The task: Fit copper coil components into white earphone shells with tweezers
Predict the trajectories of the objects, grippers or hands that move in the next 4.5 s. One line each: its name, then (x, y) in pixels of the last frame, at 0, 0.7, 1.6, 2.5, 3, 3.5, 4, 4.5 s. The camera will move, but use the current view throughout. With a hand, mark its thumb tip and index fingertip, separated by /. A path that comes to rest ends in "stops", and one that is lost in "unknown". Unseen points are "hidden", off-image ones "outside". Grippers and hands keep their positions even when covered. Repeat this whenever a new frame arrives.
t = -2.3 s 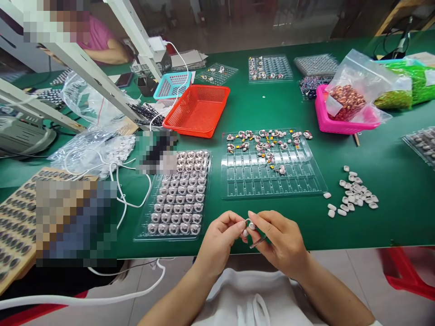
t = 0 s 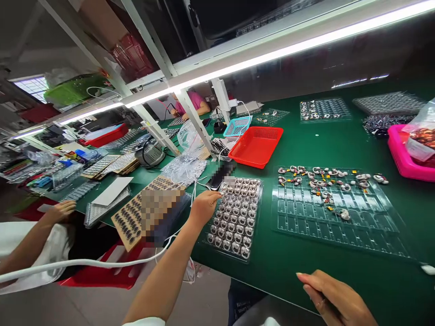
clear plastic compartment tray: (333, 208) (333, 208) (333, 208) (340, 232) (341, 199) (345, 195) (327, 199) (308, 203)
bunch of earphone shells with yellow tabs: (326, 183) (326, 183) (326, 183) (335, 205) (334, 205) (341, 214) (323, 206) (323, 206)
left hand: (216, 198)/(224, 198) (293, 255)/(299, 243) (296, 250)/(299, 232) (296, 247)/(306, 256) (280, 203)/(264, 174) (273, 193)/(270, 182) (245, 195)/(267, 192) (249, 212)/(249, 197)

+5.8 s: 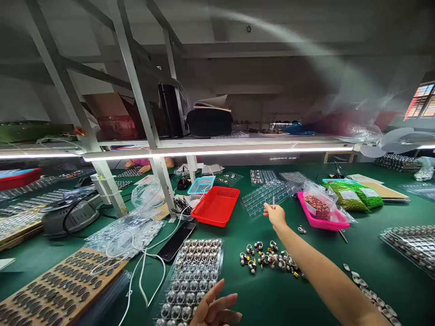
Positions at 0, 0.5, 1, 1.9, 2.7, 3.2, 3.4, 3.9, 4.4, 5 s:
metal tweezers: hidden hidden hidden (283, 286) (285, 299) (286, 295) (288, 296) (286, 311) outside (306, 310)
white earphone shell with yellow tab: (302, 230) (302, 230) (296, 227) (272, 292) (270, 296) (272, 298) (272, 299) (270, 300) (276, 308) (277, 307)
right hand: (264, 203)/(266, 203) (261, 214)/(263, 214) (294, 230)/(295, 227) (278, 295)/(276, 304) (277, 304)/(273, 310) (275, 297)/(278, 309) (274, 297)/(278, 312) (273, 322)/(273, 325) outside (302, 314)/(292, 302)

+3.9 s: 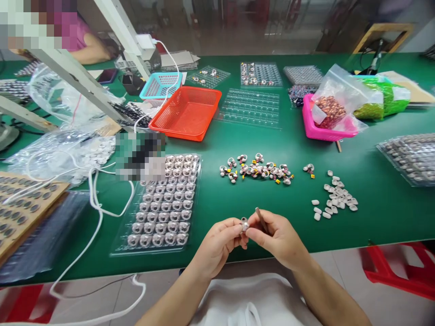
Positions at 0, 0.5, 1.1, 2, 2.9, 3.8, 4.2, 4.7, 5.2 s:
metal tweezers: (262, 221) (258, 233) (283, 215) hidden (252, 217) (258, 231) (259, 232) (260, 230) (252, 220)
white earphone shell with yellow tab: (245, 225) (248, 229) (251, 219) (242, 216) (241, 215) (241, 227) (240, 227) (241, 225) (240, 238)
white earphone shell with yellow tab: (309, 169) (309, 169) (309, 169) (278, 211) (267, 200) stops
left hand: (243, 225)/(246, 235) (247, 228)/(245, 244) (249, 222)/(253, 222) (240, 221)/(245, 212) (234, 219)/(244, 213) (239, 229)/(242, 226) (239, 230)/(242, 228) (248, 233)/(243, 224) (233, 227)/(238, 226)
right hand: (246, 230)/(245, 231) (250, 238)/(252, 243) (278, 219)/(269, 209) (282, 213)/(288, 213) (252, 219)/(243, 208) (248, 232)/(243, 225) (252, 231)/(242, 223) (252, 228)/(243, 221) (246, 230)/(242, 229)

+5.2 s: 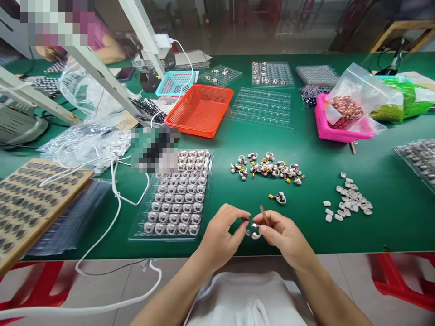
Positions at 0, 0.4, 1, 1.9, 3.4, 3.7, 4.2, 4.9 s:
metal tweezers: (264, 216) (271, 228) (267, 227) (270, 226) (267, 236) (270, 233) stops
white earphone shell with yellow tab: (254, 231) (260, 222) (254, 219) (253, 228) (252, 227) (256, 223) (256, 223) (255, 227)
left hand: (246, 221)/(250, 220) (246, 225)/(248, 221) (249, 224)/(250, 222) (247, 225)/(249, 221) (251, 225)/(253, 223) (253, 223)/(258, 217) (256, 229)/(254, 221) (256, 232)/(258, 227)
right hand: (258, 225)/(254, 223) (266, 217)/(265, 215) (263, 218)/(260, 215) (258, 228)/(253, 228) (258, 234)/(255, 228) (261, 230)/(258, 227) (261, 230)/(259, 226) (259, 231)/(255, 227)

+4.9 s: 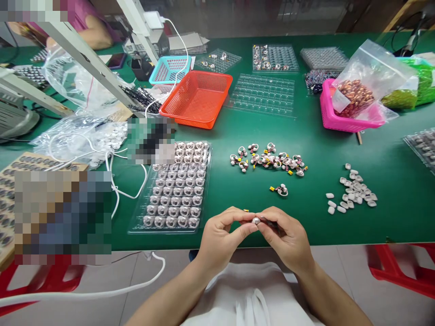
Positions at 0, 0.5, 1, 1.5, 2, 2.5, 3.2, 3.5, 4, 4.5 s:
metal tweezers: (272, 225) (274, 228) (273, 230) (273, 235) (275, 238) (271, 227) (274, 225) (276, 224) (278, 223) (270, 223)
white earphone shell with yellow tab: (256, 220) (257, 221) (256, 222) (256, 239) (256, 244) (257, 230) (261, 235) (259, 244) (255, 232) (254, 231)
left hand: (257, 225)/(258, 220) (258, 225)/(257, 220) (259, 227)/(258, 222) (262, 249)/(251, 238) (265, 255)/(250, 243) (252, 233)/(249, 233) (259, 240)/(257, 228) (263, 249)/(261, 245) (263, 232)/(262, 224) (260, 229)/(260, 228)
right hand: (259, 224)/(255, 220) (261, 225)/(258, 224) (263, 227)/(256, 226) (259, 240)/(257, 244) (259, 247)/(257, 249) (266, 231)/(257, 231) (271, 230)/(259, 232) (263, 235)/(253, 241) (269, 229)/(266, 223) (258, 232)/(261, 234)

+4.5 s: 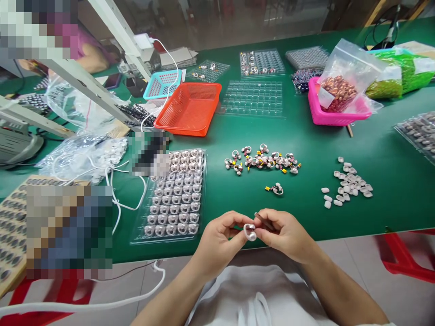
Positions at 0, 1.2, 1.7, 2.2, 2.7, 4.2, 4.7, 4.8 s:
white earphone shell with yellow tab: (250, 232) (250, 225) (250, 229) (250, 229) (247, 230) (251, 231) (250, 220) (250, 219)
left hand: (255, 229)/(255, 228) (254, 222)/(251, 219) (256, 226)/(254, 223) (258, 226)/(255, 223) (256, 228)/(252, 225) (259, 232)/(250, 226) (252, 225)/(253, 219) (250, 225)/(253, 220)
right hand: (254, 232)/(258, 234) (260, 224)/(259, 226) (261, 227)/(258, 231) (260, 227)/(261, 231) (258, 233)/(251, 233) (261, 234)/(256, 239) (253, 222)/(258, 227) (253, 221)/(258, 227)

